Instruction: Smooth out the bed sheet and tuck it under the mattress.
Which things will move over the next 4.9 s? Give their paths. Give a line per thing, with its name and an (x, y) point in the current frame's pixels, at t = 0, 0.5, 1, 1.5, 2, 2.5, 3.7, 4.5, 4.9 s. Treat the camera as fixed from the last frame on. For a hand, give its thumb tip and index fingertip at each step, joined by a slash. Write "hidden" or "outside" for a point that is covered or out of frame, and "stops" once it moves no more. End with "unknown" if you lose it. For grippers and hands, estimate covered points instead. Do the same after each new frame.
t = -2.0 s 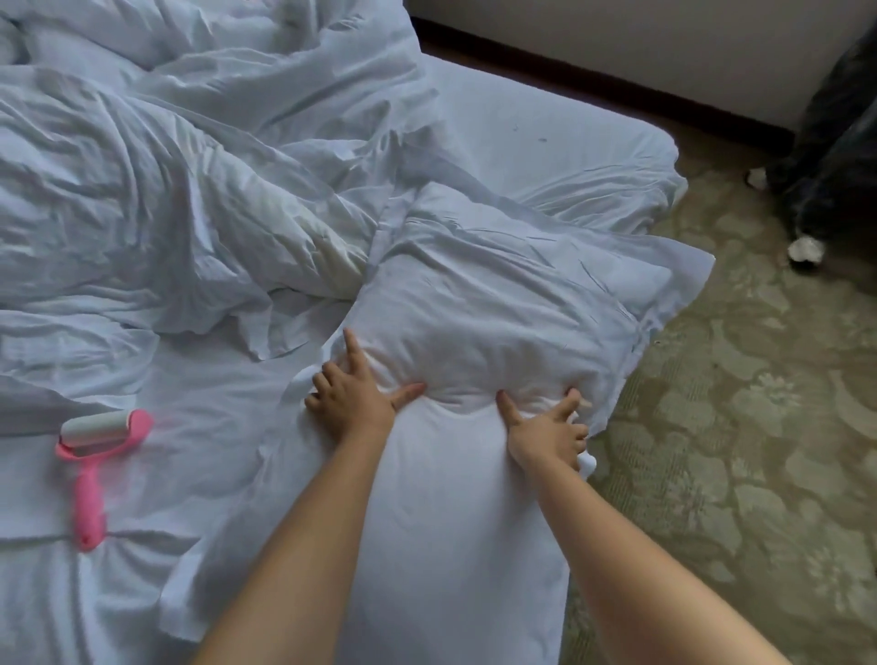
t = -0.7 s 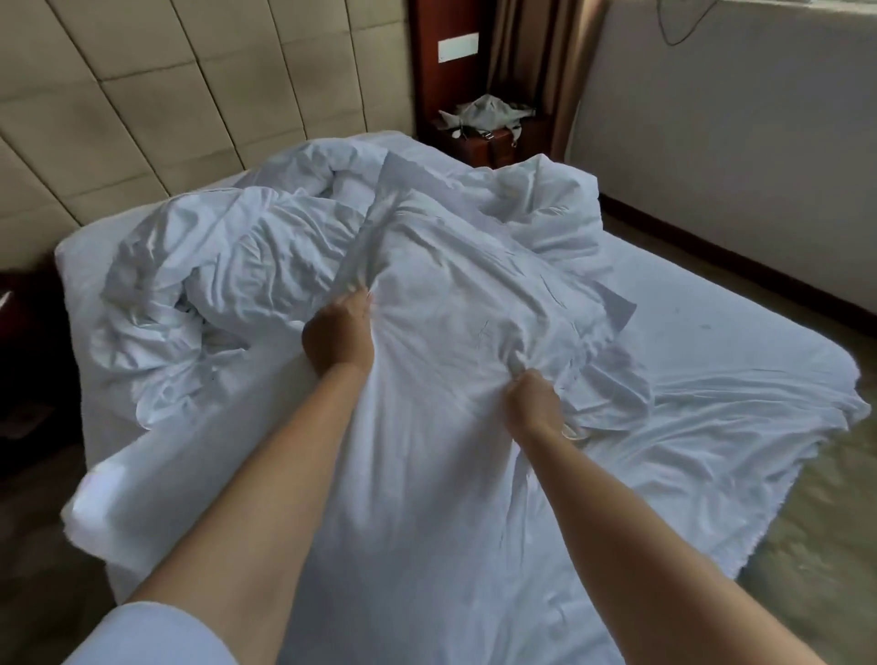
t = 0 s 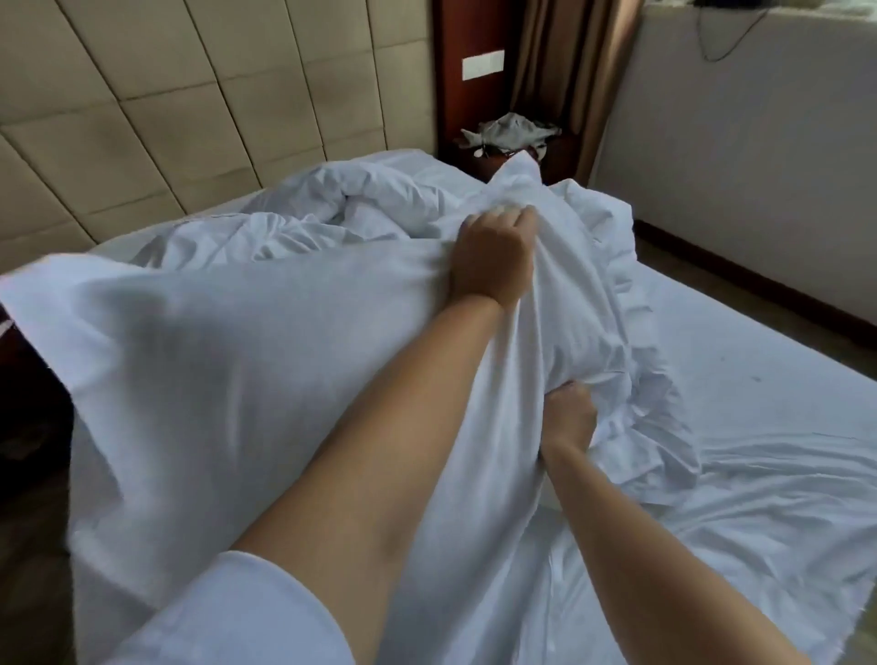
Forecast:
white pillow: (397, 411) (502, 358) (488, 354) (483, 350) (499, 362) (492, 360) (541, 467) (517, 500) (524, 508)
white bed sheet: (713, 480) (713, 480) (713, 480) (539, 577) (572, 576) (539, 588) stops
left hand: (507, 251)/(516, 255) (463, 339)/(479, 333) (459, 469)/(482, 410) (483, 431)/(497, 405) (546, 465)/(546, 471) (524, 435)/(543, 401) (506, 481)/(512, 482) (532, 660)/(542, 654) outside
right hand: (568, 393)/(561, 397) (526, 428)/(519, 429) (560, 495)/(555, 510) (550, 546)/(602, 557) outside/(682, 658) (656, 543)/(645, 526) (663, 466)/(643, 448) (651, 612)/(641, 571) outside/(591, 664)

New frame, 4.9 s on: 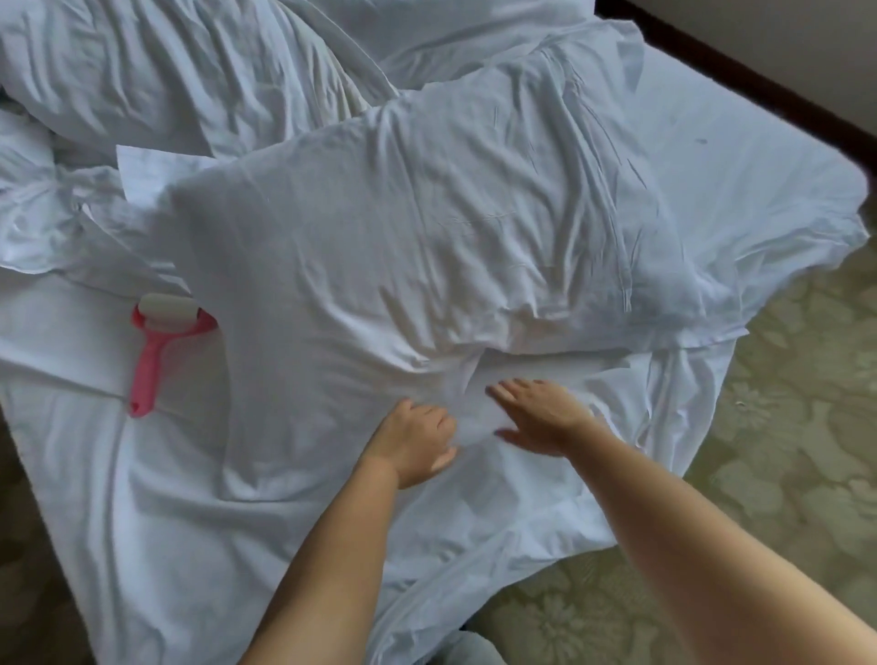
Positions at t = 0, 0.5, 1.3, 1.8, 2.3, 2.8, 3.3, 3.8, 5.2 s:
white bed sheet: (480, 473) (462, 540) (492, 640) outside outside (456, 623) outside outside outside
left hand: (457, 440)/(440, 430) (397, 559)/(402, 555) outside/(408, 657) outside outside outside/(398, 653) (401, 662)/(393, 653) outside outside
right hand: (491, 423)/(488, 378) (503, 524)/(518, 510) (488, 649)/(463, 622) outside outside outside/(456, 641) (435, 656)/(425, 643) (416, 644)/(425, 663) (417, 656)/(411, 630)

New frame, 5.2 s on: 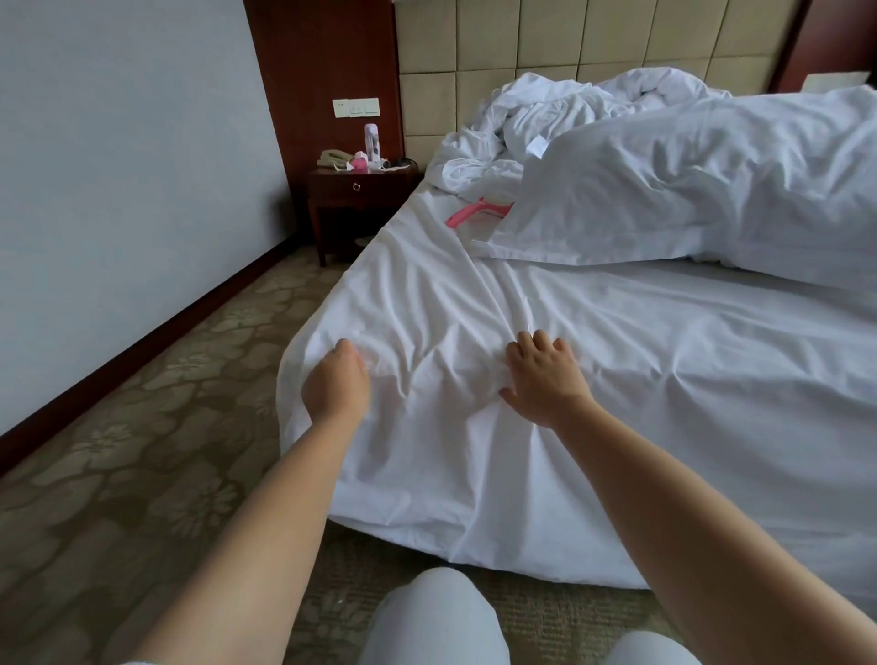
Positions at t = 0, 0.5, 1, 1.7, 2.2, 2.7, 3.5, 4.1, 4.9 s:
white bed sheet: (582, 336) (573, 334) (559, 338) (549, 341) (539, 344) (531, 346) (520, 345) (541, 342) (532, 349)
left hand: (347, 351)/(346, 358) (377, 389)/(363, 360) (357, 371)/(352, 358) (333, 374)/(336, 373) (335, 386)/(337, 392) (310, 391)/(291, 373) (270, 396)/(267, 413) (318, 383)/(306, 380) (266, 375)/(260, 389)
right hand: (499, 385)/(515, 351) (449, 411)/(439, 384) (415, 380)/(414, 393) (400, 342)/(398, 344) (393, 364)/(394, 362) (364, 376)/(384, 375) (366, 377)/(376, 378) (391, 370)/(404, 348) (382, 374)/(386, 353)

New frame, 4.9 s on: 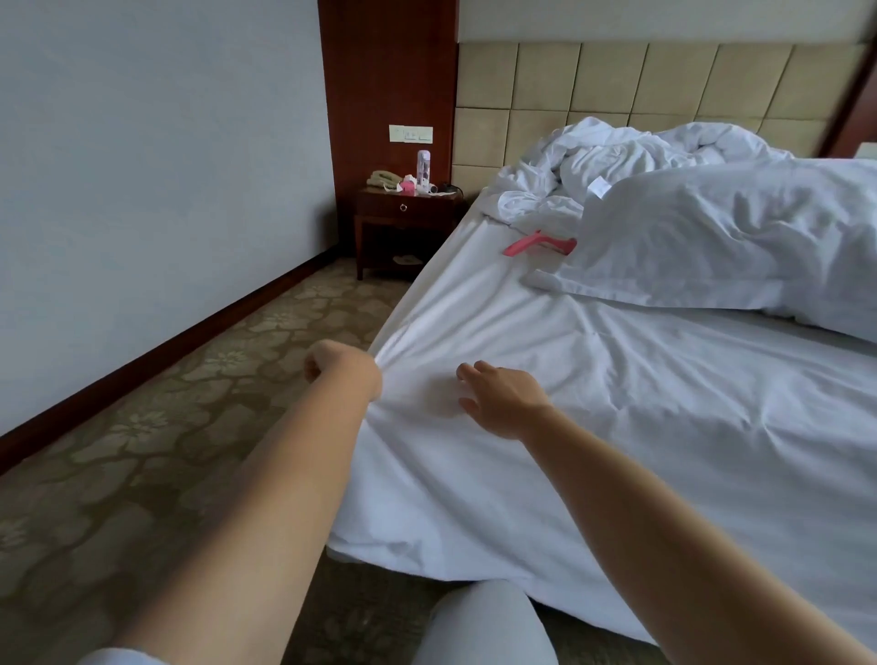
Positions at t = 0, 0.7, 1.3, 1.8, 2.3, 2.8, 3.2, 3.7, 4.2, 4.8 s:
white bed sheet: (617, 384) (601, 378) (639, 385) (648, 385) (652, 389) stops
left hand: (348, 380)/(338, 392) (371, 402)/(377, 404) (426, 400)/(424, 394) (432, 393)/(434, 392) (452, 396)/(452, 389) (458, 396)/(468, 379) (434, 418)/(460, 408) (452, 376)/(461, 379) (472, 375)/(466, 382) (481, 364)/(474, 366)
right hand: (460, 392)/(461, 371) (455, 405)/(459, 367) (517, 401)/(521, 382) (538, 402)/(559, 393) (555, 417)/(550, 425) (579, 464)/(569, 447) (565, 445)/(552, 433) (549, 397)/(543, 384) (533, 390)/(535, 384) (535, 386)/(538, 382)

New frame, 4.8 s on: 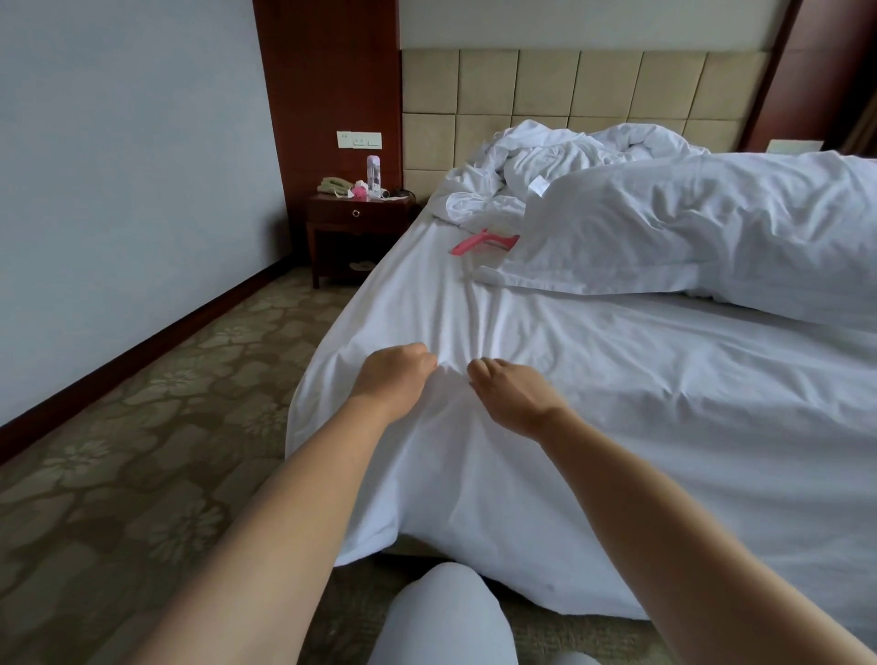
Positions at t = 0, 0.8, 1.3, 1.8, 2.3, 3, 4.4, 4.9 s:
white bed sheet: (589, 367) (580, 373) (578, 374) (577, 374) (580, 377) (562, 374) (544, 379) (580, 378)
left hand: (424, 359)/(419, 362) (436, 466)/(447, 436) (443, 490)/(456, 454) (438, 502)/(450, 480) (434, 488)/(459, 456) (439, 475)/(468, 444) (463, 513)/(471, 470) (436, 490)/(464, 456)
right hand: (477, 376)/(480, 372) (503, 480)/(490, 441) (512, 486)/(488, 460) (504, 489)/(486, 470) (533, 491)/(509, 462) (501, 459)/(482, 448) (517, 513)/(512, 517) (542, 486)/(537, 474)

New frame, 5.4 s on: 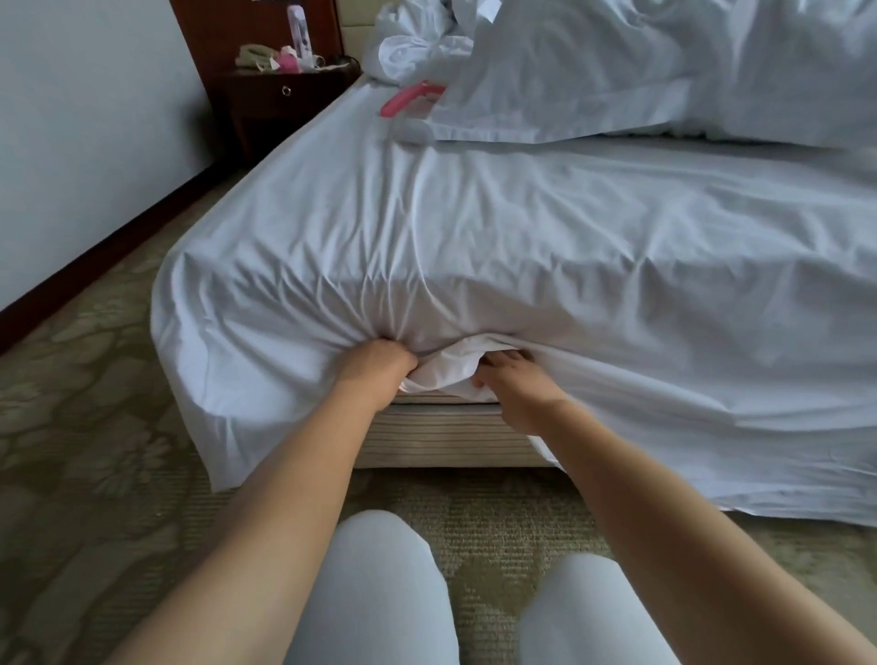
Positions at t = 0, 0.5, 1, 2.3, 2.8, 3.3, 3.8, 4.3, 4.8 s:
white bed sheet: (521, 254) (527, 254) (519, 254) (495, 262) (485, 265) (469, 270) stops
left hand: (395, 370)/(404, 373) (398, 402)/(420, 389) (411, 427)/(437, 391) (404, 430)/(445, 391) (396, 429)/(439, 393) (396, 436)/(403, 425) (377, 438)/(417, 392) (317, 405)/(304, 410) (307, 435)/(322, 408)
right hand: (503, 390)/(473, 375) (507, 425)/(487, 424) (502, 435)/(477, 393) (472, 419)/(450, 393) (476, 439)/(456, 398) (476, 447)/(450, 391) (458, 394)/(455, 384) (459, 390)/(453, 393) (380, 436)/(358, 418)

